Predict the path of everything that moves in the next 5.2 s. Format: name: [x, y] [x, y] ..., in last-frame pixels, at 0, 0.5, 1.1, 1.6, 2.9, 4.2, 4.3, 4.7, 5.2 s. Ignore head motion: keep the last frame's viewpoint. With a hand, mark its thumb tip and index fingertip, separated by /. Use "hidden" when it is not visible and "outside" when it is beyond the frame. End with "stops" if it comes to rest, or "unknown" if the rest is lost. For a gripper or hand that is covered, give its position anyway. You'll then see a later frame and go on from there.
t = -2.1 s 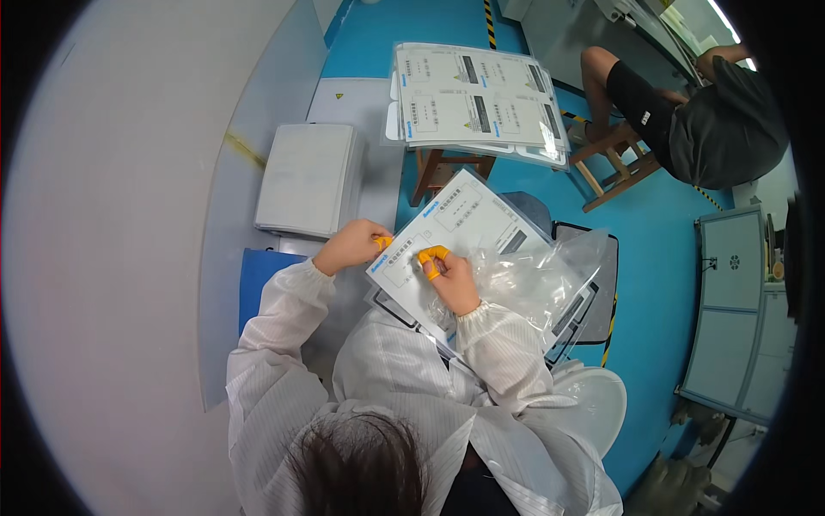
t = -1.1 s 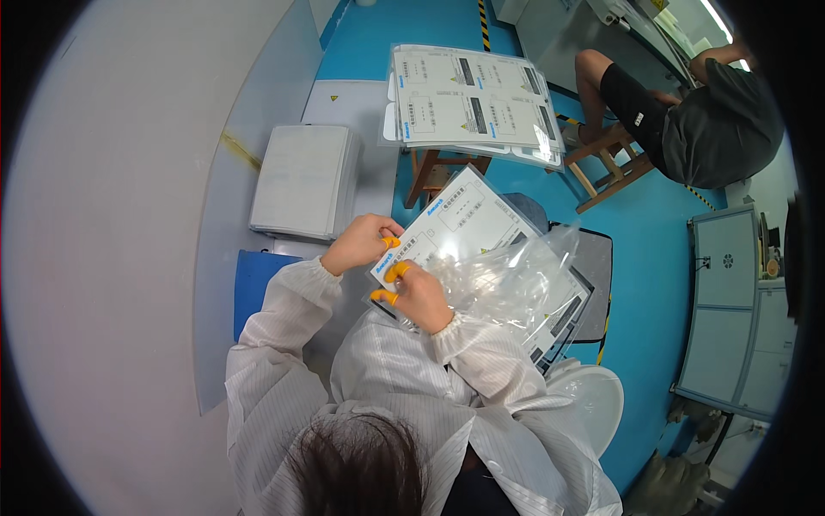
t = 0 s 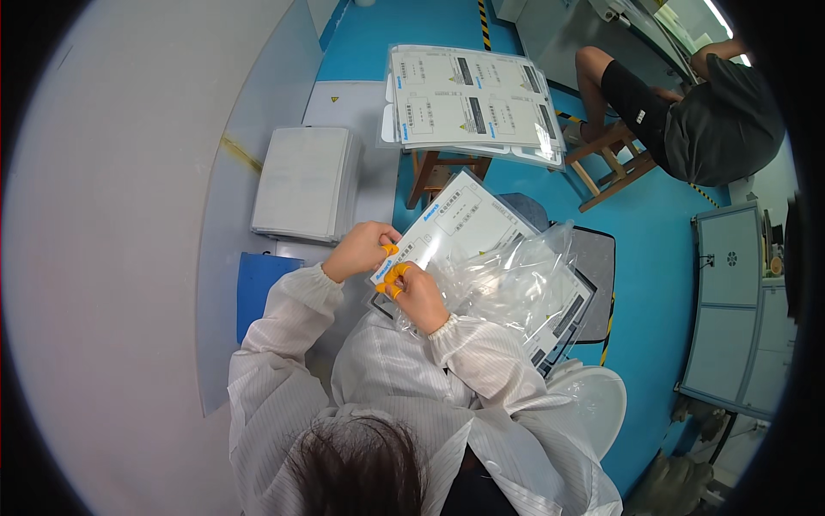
printed label sheet: [480, 266] [476, 269] [487, 268] [480, 265] [479, 96] [471, 94] stops
bunch of clear plastic film: [509, 281] [520, 282] [535, 279] [546, 282] [619, 346] [591, 413] [592, 415] [592, 413] [591, 408]
left hand: [387, 253]/[398, 245] [390, 254]/[397, 248] [395, 252]/[405, 245] [393, 256]/[407, 246] [389, 99]/[387, 98] [312, 229]/[314, 236] [311, 224]/[313, 233] [308, 222]/[314, 231] [309, 212]/[310, 210]
right hand: [381, 290]/[395, 281] [406, 274]/[413, 272] [416, 276]/[417, 267] [515, 250]/[508, 250] [673, 377]/[676, 363] [608, 434]/[606, 434] [614, 439]/[617, 434] [623, 420]/[627, 413] [638, 412]/[642, 406]

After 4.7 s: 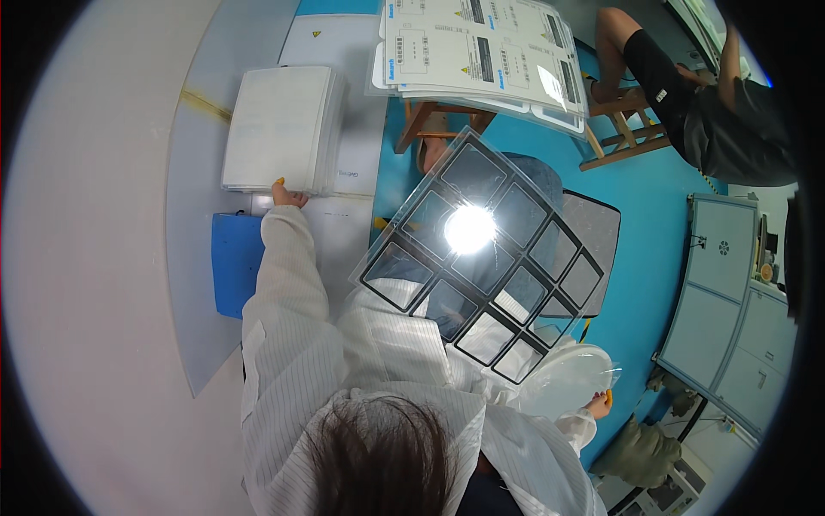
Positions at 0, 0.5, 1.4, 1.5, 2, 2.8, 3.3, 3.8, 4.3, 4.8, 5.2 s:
bunch of clear plastic film: [576, 382] [576, 378] [605, 408] stops
stack of printed label sheets: [278, 129] [276, 124] [230, 175] [215, 184] [389, 95] [540, 245] [475, 254] [469, 260] [470, 259] [468, 261] [463, 260]
left hand: [284, 173]/[291, 180] [285, 160]/[286, 158] [232, 272]/[222, 243] [220, 301]/[205, 264] [83, 404]/[99, 335] [410, 189]/[419, 170] [362, 255]/[370, 206] [368, 298]/[365, 241] [369, 263]/[366, 227] [368, 261]/[367, 235] [370, 268]/[370, 244]
right hand: [605, 395]/[610, 388] [621, 391]/[624, 386] [369, 217]/[353, 165] [338, 206]/[304, 161] [629, 262]/[697, 305] [652, 226]/[658, 209] [563, 217]/[568, 209] [566, 214]/[566, 207] [563, 220]/[562, 212] [568, 225]/[569, 216] [568, 225]/[569, 216]

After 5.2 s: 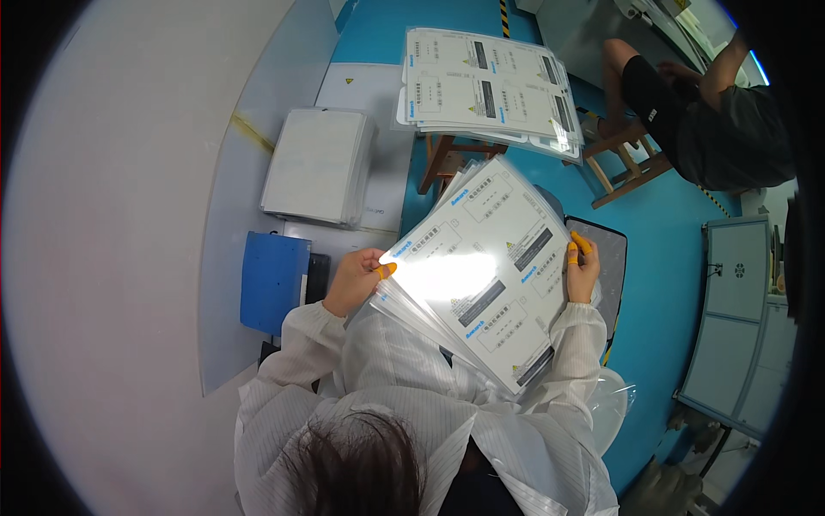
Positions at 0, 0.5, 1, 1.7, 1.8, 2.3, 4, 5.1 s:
stack of printed label sheets: [477, 275] [481, 274] [484, 275] [487, 275] [486, 274] [485, 274] [489, 272] [497, 277]
left hand: [393, 279]/[395, 260] [387, 268]/[390, 238] [398, 256]/[402, 237] [404, 246]/[405, 232] [407, 243]/[406, 228] [411, 240]/[412, 223] [415, 224]/[418, 215] [420, 226]/[425, 219]
right hand: [573, 246]/[574, 237] [571, 247]/[575, 235] [575, 249]/[577, 237] [579, 255]/[579, 246] [578, 254]/[578, 246] [574, 256]/[574, 248] [568, 254]/[566, 246] [428, 247]/[437, 235]

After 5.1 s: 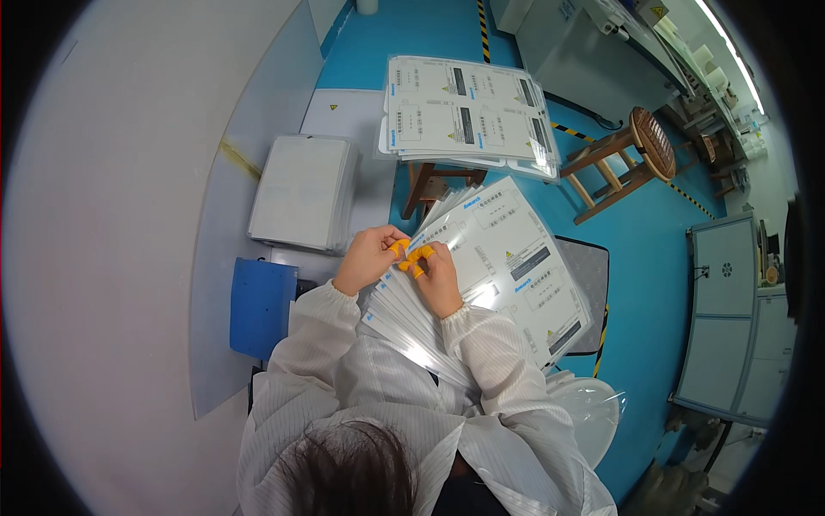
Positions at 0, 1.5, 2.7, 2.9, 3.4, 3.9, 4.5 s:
printed label sheet: [496, 268] [500, 271] [503, 279] [501, 278] [453, 254] [465, 182] [473, 113]
bunch of clear plastic film: hidden hidden [483, 258] [471, 263] [581, 308] [609, 362] [605, 380]
left hand: [401, 248]/[406, 242] [406, 248]/[414, 224] [407, 254]/[416, 248] [409, 257]/[419, 248] [342, 251]/[355, 240] [342, 178]/[350, 166] [384, 117]/[386, 109]
right hand: [409, 269]/[418, 257] [422, 256]/[424, 251] [499, 262]/[493, 263] [497, 267]/[493, 268] [655, 337]/[649, 342] [660, 409]/[658, 413] [679, 397]/[674, 388]

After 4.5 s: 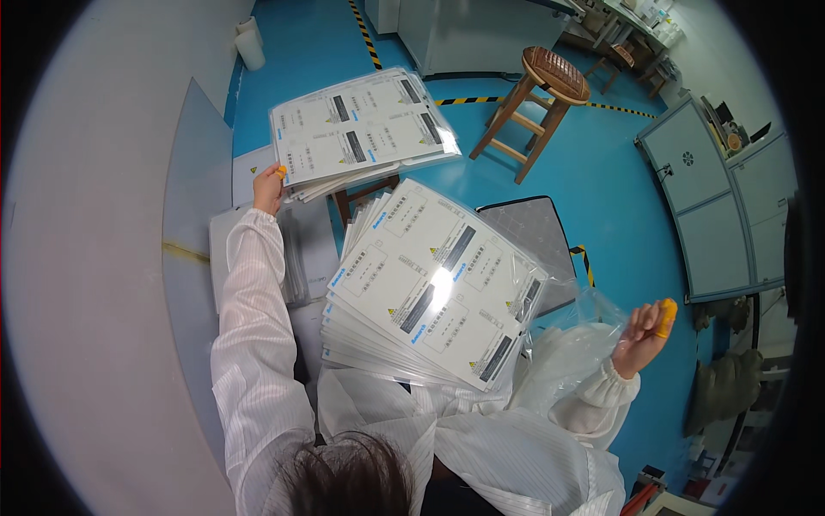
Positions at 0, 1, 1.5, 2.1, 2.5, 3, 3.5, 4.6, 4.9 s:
bunch of clear plastic film: [580, 329] [464, 285] [459, 275] [465, 276] [468, 274] [477, 266] [453, 263] [577, 280] [567, 283]
printed label sheet: [441, 281] [398, 268] [404, 262] [408, 265] [411, 265] [401, 262] [396, 272] [352, 126] [346, 129]
left hand: [282, 168]/[283, 160] [326, 286]/[329, 276] [333, 287]/[336, 270] [335, 285]/[338, 269] [336, 287]/[338, 267] [323, 299]/[329, 282] [347, 281]/[354, 259] [280, 163]/[279, 158] [275, 168]/[269, 163]
right hand: [672, 314]/[661, 307] [374, 295]/[378, 292] [351, 288]/[360, 278] [354, 291]/[361, 286] [360, 285]/[368, 278] [479, 229]/[473, 226] [425, 255]/[412, 258] [660, 304]/[652, 310] [651, 291]/[643, 290]

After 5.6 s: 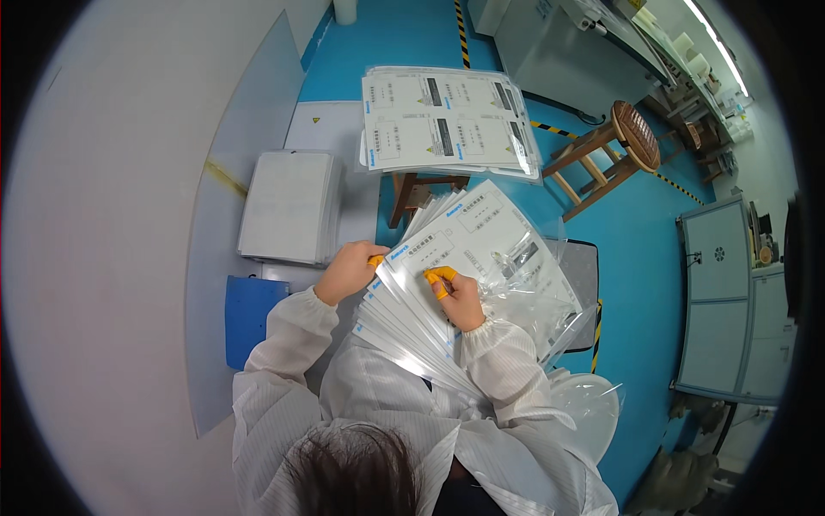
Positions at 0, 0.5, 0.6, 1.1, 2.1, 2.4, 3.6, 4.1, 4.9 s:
bunch of clear plastic film: [531, 294] [512, 284] [510, 281] [515, 288] [520, 287] [525, 291] [596, 287] [594, 322] [538, 285]
printed label sheet: [480, 271] [483, 274] [485, 268] [487, 274] [490, 272] [489, 273] [441, 200] [448, 110] [445, 114]
printed label sheet: hidden hidden hidden hidden hidden hidden [550, 311] [550, 311] [487, 276]
left hand: [380, 265]/[386, 252] [393, 262]/[399, 251] [392, 264]/[399, 253] [397, 262]/[402, 251] [402, 266]/[408, 247] [398, 267]/[405, 246] [328, 185]/[335, 176] [369, 123]/[370, 117] [381, 255]/[386, 248]
right hand: [430, 283]/[432, 276] [399, 282]/[414, 267] [403, 277]/[415, 265] [412, 275]/[419, 267] [415, 277]/[418, 269] [447, 264]/[447, 262] [639, 329]/[634, 336] [649, 374]/[642, 376] [438, 284]/[435, 278]

